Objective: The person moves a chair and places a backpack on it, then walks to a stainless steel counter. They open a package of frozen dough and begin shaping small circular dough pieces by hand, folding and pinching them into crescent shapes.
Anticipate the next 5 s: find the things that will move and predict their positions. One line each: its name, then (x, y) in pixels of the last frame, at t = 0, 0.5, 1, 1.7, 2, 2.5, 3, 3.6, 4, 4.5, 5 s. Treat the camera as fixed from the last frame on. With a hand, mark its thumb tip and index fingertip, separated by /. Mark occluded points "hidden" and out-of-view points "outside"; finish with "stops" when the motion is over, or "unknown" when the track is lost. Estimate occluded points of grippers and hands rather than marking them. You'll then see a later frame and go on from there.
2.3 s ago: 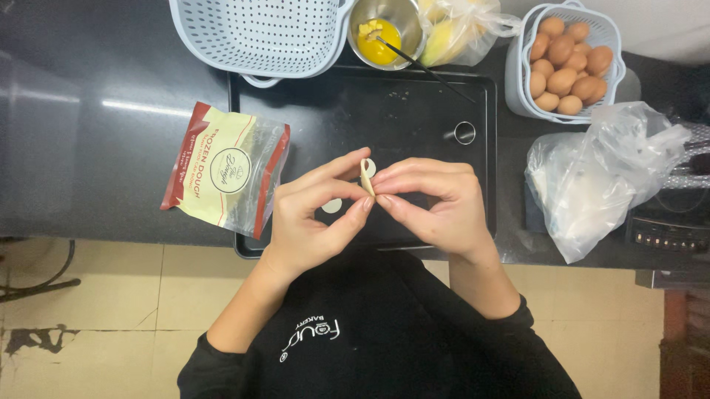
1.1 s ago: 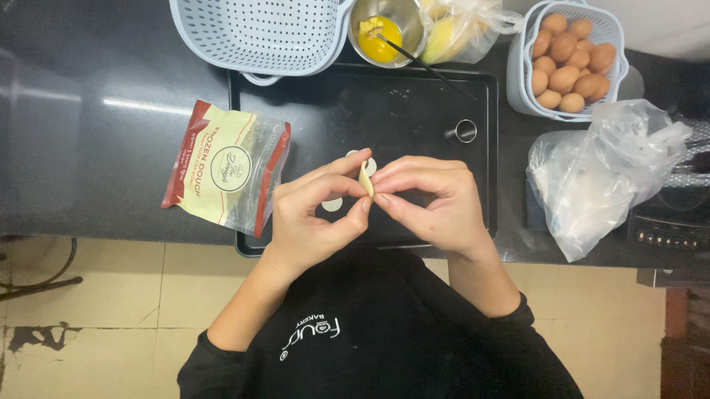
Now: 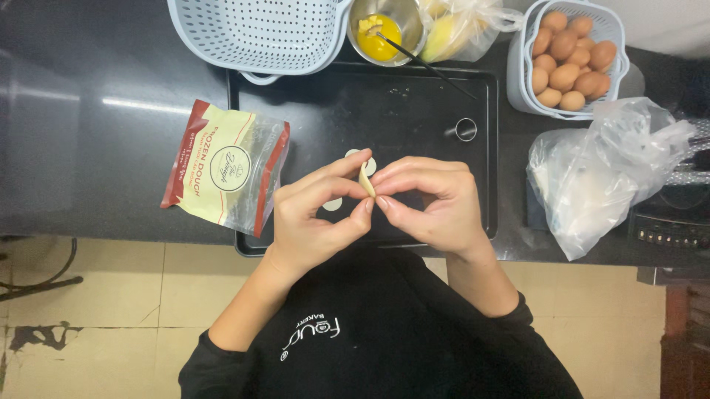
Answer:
thin stack of dough rounds: (367, 182) (367, 183) (366, 182) (366, 177) (363, 172) (354, 176) (351, 151) (380, 157) (380, 160) (379, 164) (379, 167)
thin white round sheet: hidden hidden hidden hidden hidden (366, 178) (345, 198) stops
left hand: (369, 201)/(362, 190) (368, 202)/(364, 192) (368, 204)/(361, 192) (365, 199)/(361, 188) (361, 193)/(361, 184) (343, 189)/(341, 185) (344, 168)/(343, 164) (369, 183)/(372, 168) (373, 188)/(371, 174) (374, 192)/(371, 180) (376, 193)/(371, 182)
right hand: (381, 201)/(376, 190) (382, 201)/(378, 191) (381, 201)/(377, 190) (375, 192)/(374, 186) (372, 189)/(372, 180) (376, 175)/(378, 171) (389, 178)/(392, 163) (383, 180)/(382, 168) (385, 181)/(383, 172) (385, 183)/(385, 175) (386, 185)/(385, 178)

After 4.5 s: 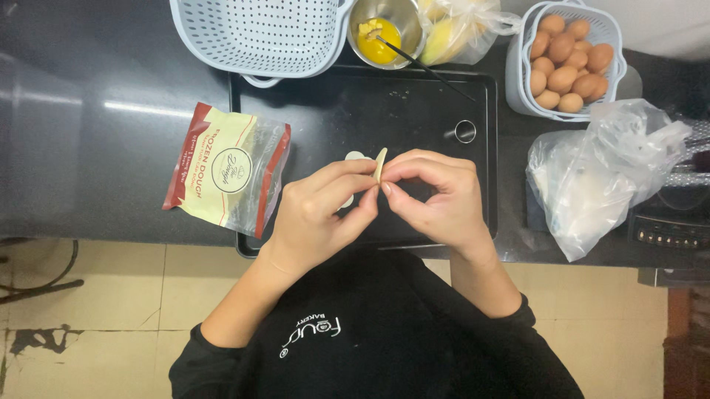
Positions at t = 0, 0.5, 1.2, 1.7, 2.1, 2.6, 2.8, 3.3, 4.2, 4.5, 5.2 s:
thin stack of dough rounds: (379, 165) (379, 168) (379, 170) (379, 165) (389, 163) (392, 166) (387, 151) (379, 152) (379, 163) (379, 165) (384, 154)
left hand: (375, 193)/(371, 180) (377, 194)/(372, 183) (374, 194)/(367, 184) (374, 183)/(372, 171) (343, 165)/(342, 164) (374, 181)/(380, 166) (379, 166)/(380, 157) (384, 179)/(386, 168) (384, 190)/(379, 183) (385, 192)/(379, 184) (386, 185)/(383, 171)
right hand: (385, 184)/(385, 176) (386, 186)/(385, 179) (386, 189)/(386, 181) (384, 190)/(389, 175) (406, 167)/(411, 165) (412, 160)/(404, 159) (400, 163)/(409, 154) (398, 176)/(399, 166) (400, 188)/(398, 177) (400, 189)/(397, 180) (400, 182)/(400, 168)

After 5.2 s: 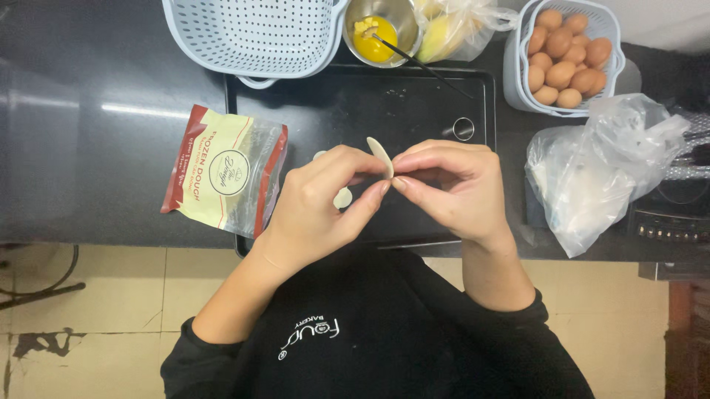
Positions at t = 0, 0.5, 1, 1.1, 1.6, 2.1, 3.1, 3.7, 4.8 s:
thin stack of dough rounds: (380, 155) (383, 153) (378, 154) (378, 154) (378, 157) (384, 164) (380, 165) (394, 183) (340, 199)
left hand: (383, 186)/(380, 172) (379, 189)/(382, 172) (379, 189)/(380, 174) (378, 189)/(380, 174) (371, 197)/(379, 174) (388, 195)/(386, 181) (384, 197)/(379, 186) (393, 207)/(392, 195) (343, 192)/(338, 186)
right hand: (398, 182)/(397, 168) (397, 178)/(397, 167) (396, 177)/(394, 167) (397, 178)/(395, 168) (394, 180)/(395, 170) (403, 187)/(399, 176) (395, 190)/(394, 180) (406, 214)/(413, 190) (360, 158)/(363, 140)

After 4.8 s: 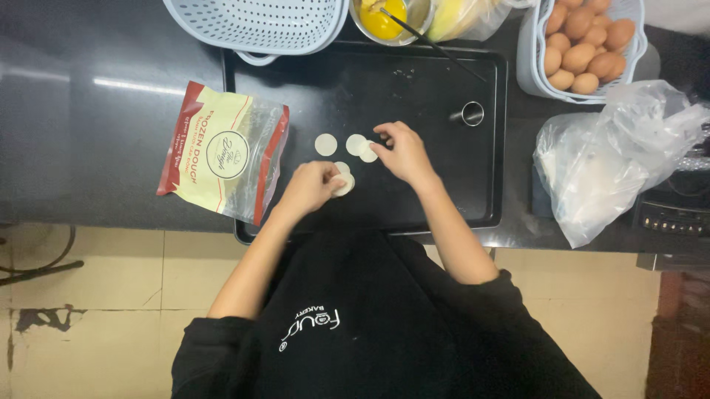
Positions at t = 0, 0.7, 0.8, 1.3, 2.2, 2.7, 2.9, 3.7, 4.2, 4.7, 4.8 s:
thin stack of dough rounds: (343, 184) (345, 192) (343, 192) (337, 154) hidden hidden hidden hidden hidden hidden hidden
thick stack of dough rounds: hidden hidden hidden hidden hidden hidden hidden (238, 150) (297, 144) (379, 152) (384, 153)
thin white round sheet: (355, 144) (365, 148) (363, 146) (337, 140) hidden hidden hidden hidden hidden hidden hidden
thin white round sheet: (367, 152) (366, 163) (364, 161) (340, 157) hidden hidden hidden hidden hidden hidden hidden
left hand: (346, 177)/(341, 171) (342, 189)/(340, 180) (341, 187)/(339, 175) (330, 149)/(328, 136) (198, 152)/(195, 137) (207, 155)/(205, 140) (212, 155)/(212, 141) (203, 149)/(200, 136) (309, 161)/(289, 141) (379, 184)/(365, 166) (384, 186)/(372, 170)
right hand: (364, 142)/(368, 123) (362, 160)/(363, 145) (355, 161)/(355, 144) (328, 158)/(324, 130) (248, 172)/(239, 159) (180, 163)/(175, 148) (157, 161)/(151, 136) (235, 160)/(234, 137) (312, 166)/(311, 150) (391, 177)/(392, 163) (397, 178)/(398, 163)

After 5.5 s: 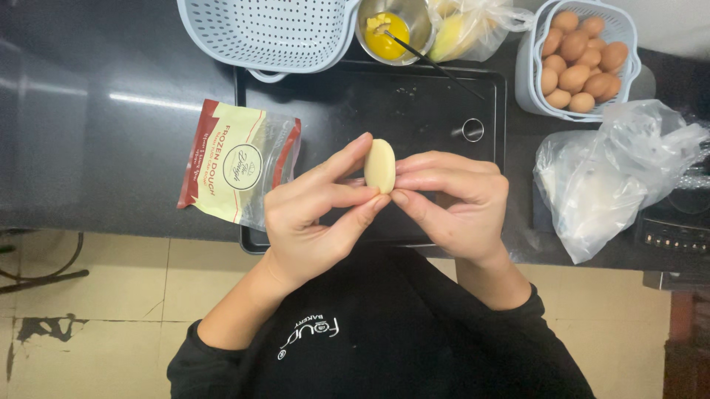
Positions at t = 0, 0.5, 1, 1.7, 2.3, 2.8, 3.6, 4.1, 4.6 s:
thick stack of dough rounds: (380, 166) (380, 168) (379, 167) (379, 171) (378, 171) (334, 158) (379, 153) stops
thin white round sheet: hidden hidden hidden hidden hidden (407, 155) (343, 143) stops
left hand: (380, 198)/(374, 185) (376, 201)/(373, 185) (376, 198)/(373, 184) (374, 202)/(370, 188) (372, 197)/(364, 184) (320, 162)/(314, 166) (375, 184)/(373, 166) stops
right hand: (394, 191)/(396, 178) (398, 191)/(399, 178) (395, 192)/(395, 180) (395, 191)/(394, 179) (389, 195)/(392, 185) (417, 162)/(420, 158) (394, 182)/(392, 167) stops

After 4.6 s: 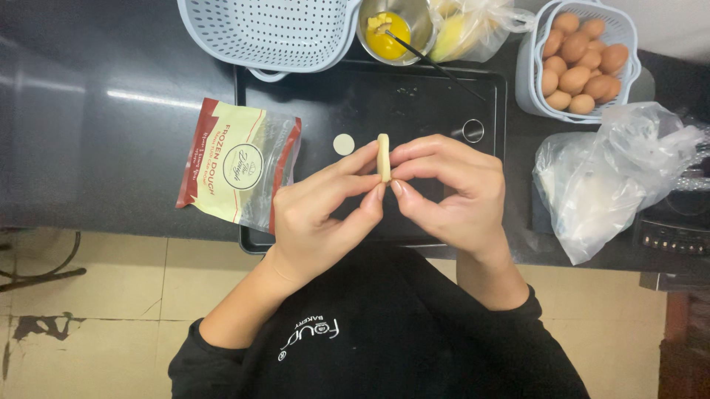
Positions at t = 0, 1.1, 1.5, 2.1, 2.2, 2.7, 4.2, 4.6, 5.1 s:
thick stack of dough rounds: (384, 157) (373, 156) (378, 152) (376, 161) (373, 164) (340, 152) (383, 148) stops
thin white round sheet: hidden (381, 171) (385, 164) (390, 153) (401, 146) (417, 139) hidden hidden hidden
left hand: (379, 187)/(377, 172) (352, 169)/(350, 158) (364, 174)/(361, 162) (367, 175)/(363, 170) (363, 175)/(358, 173) (331, 162)/(328, 166) (375, 179)/(376, 162) stops
right hand: (396, 183)/(397, 170) (412, 159)/(416, 153) (372, 183)/(388, 151) (401, 150)/(403, 147) (416, 141)/(414, 140) (427, 150)/(427, 128) (392, 174)/(392, 160) stops

